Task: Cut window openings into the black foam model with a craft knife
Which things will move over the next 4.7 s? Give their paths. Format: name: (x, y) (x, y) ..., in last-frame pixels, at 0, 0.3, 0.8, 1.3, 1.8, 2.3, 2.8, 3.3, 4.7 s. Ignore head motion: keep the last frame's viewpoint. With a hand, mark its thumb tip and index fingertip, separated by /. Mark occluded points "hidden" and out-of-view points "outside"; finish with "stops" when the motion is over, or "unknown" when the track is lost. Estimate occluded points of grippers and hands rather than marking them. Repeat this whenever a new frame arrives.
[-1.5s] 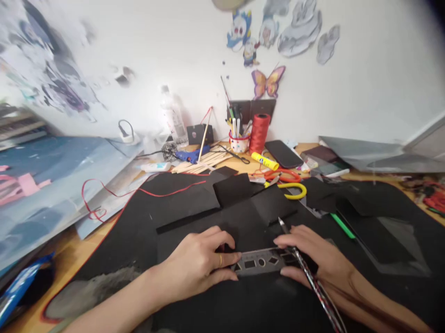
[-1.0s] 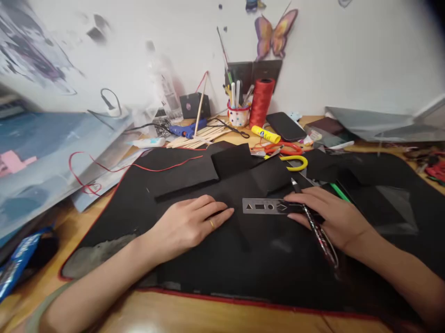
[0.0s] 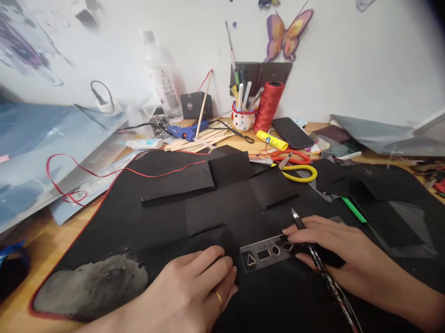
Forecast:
clear stencil ruler: (293, 244) (292, 243) (289, 235) stops
black patterned pen: (325, 272) (310, 266) (310, 269) (309, 271) (307, 263) (307, 269) (315, 258) (324, 245) (324, 261)
left hand: (237, 282)/(240, 276) (234, 286)/(244, 274) (236, 281)/(250, 265) (242, 269)/(248, 260) (245, 262)/(247, 244) (243, 260)/(240, 248) (245, 258)/(238, 251) (243, 261)/(237, 252) (235, 247)/(243, 255)
right hand: (305, 251)/(290, 239) (310, 248)/(286, 232) (311, 243)/(288, 239) stops

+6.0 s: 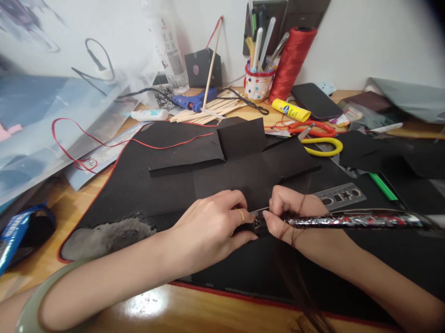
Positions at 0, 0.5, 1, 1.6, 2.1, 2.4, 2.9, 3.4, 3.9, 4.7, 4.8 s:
black patterned pen: (348, 221) (356, 223) (328, 216) (334, 209) (338, 209) (335, 204) (335, 208) (357, 193) (347, 201) (357, 184) (356, 183)
right hand: (263, 217)/(282, 221) (265, 212)/(281, 220) (262, 217)/(276, 220) (264, 213)/(281, 219) (266, 215)/(282, 220) (266, 215)/(283, 221) (262, 218)/(279, 223) (274, 206)/(294, 211) (272, 208)/(288, 214) (274, 199)/(294, 207) (274, 197)/(294, 204)

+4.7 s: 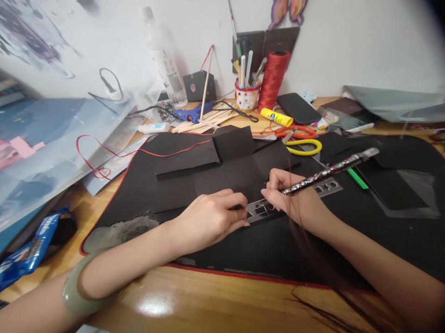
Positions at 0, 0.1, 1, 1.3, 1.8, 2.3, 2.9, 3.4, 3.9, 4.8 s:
black patterned pen: (323, 174) (322, 173) (313, 184) (315, 187) (321, 192) (336, 186) (338, 186) (322, 178) (307, 171) (358, 179)
left hand: (249, 224)/(247, 219) (249, 225)/(248, 219) (249, 226)/(255, 222) stops
right hand: (262, 192)/(278, 197) (262, 190)/(278, 195) (261, 197)/(275, 202) (261, 199)/(276, 203) (264, 201)/(276, 204) (270, 197)/(283, 202) (270, 202)/(284, 205) (262, 203)/(276, 204) (256, 196)/(269, 199) (278, 192)/(294, 194)

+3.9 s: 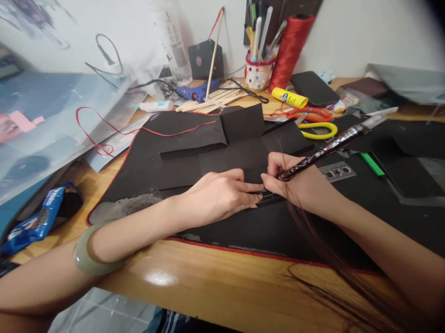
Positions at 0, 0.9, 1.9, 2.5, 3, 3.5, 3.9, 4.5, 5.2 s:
clear stencil ruler: (298, 184) (300, 182) (301, 184) (301, 184) (302, 183) (303, 176) (308, 179) (388, 149) (382, 152)
black patterned pen: (325, 150) (386, 157) (364, 170) (366, 168) (367, 174) (359, 201) (334, 198) (393, 145) (379, 150)
black foam cross-shaped model: (236, 161) (236, 161) (236, 161) (236, 161) (236, 161) (236, 161) (239, 155) (238, 159) (216, 152)
left hand: (256, 207)/(263, 202) (257, 207)/(264, 203) (257, 206)/(264, 202) (255, 207)/(264, 203) (255, 207)/(264, 203) (251, 196)/(267, 188) (238, 172)/(253, 162) (258, 232)/(261, 220) (246, 123)/(255, 107)
right hand: (264, 178)/(279, 180) (289, 172)/(307, 175) (286, 183)/(303, 184) (287, 181)/(304, 184) (285, 180)/(301, 185) (305, 180)/(301, 157) (311, 184)/(314, 170) (409, 139)/(407, 123) (396, 141)/(392, 129)

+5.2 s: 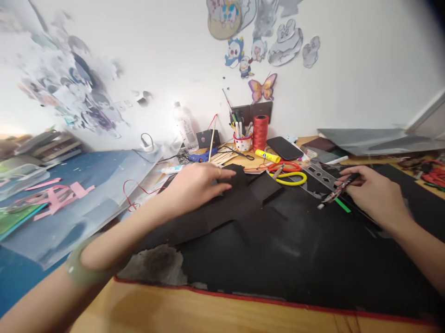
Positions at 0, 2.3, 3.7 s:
clear stencil ruler: (341, 192) (371, 179) (273, 226)
black patterned pen: (338, 191) (387, 175) (285, 251)
black foam cross-shaped model: (216, 203) (248, 208) (252, 204)
left hand: (231, 188)/(236, 177) (238, 304)/(257, 287) (264, 274)/(275, 254)
right hand: (345, 184)/(339, 175) (366, 167)/(381, 158) (276, 222)/(267, 219)

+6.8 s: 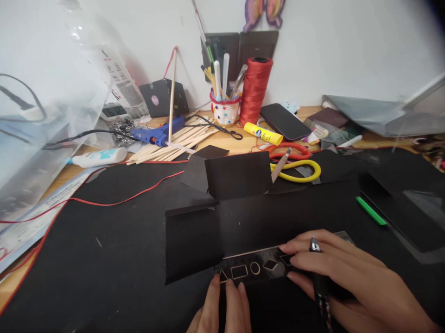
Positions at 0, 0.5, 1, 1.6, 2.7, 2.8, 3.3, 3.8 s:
clear stencil ruler: (282, 260) (282, 258) (282, 260) (283, 264) (287, 269) (288, 269) (290, 269) (283, 268)
black patterned pen: (322, 289) (322, 290) (327, 294) (342, 323) (315, 215) (315, 226) (339, 270) (334, 275)
right hand: (301, 272)/(290, 266) (299, 274)/(289, 265) (295, 267)/(290, 257) (300, 267)/(292, 253) (252, 249)/(267, 250) (252, 255)/(266, 257) (245, 266)/(261, 276) (243, 263)/(257, 276)

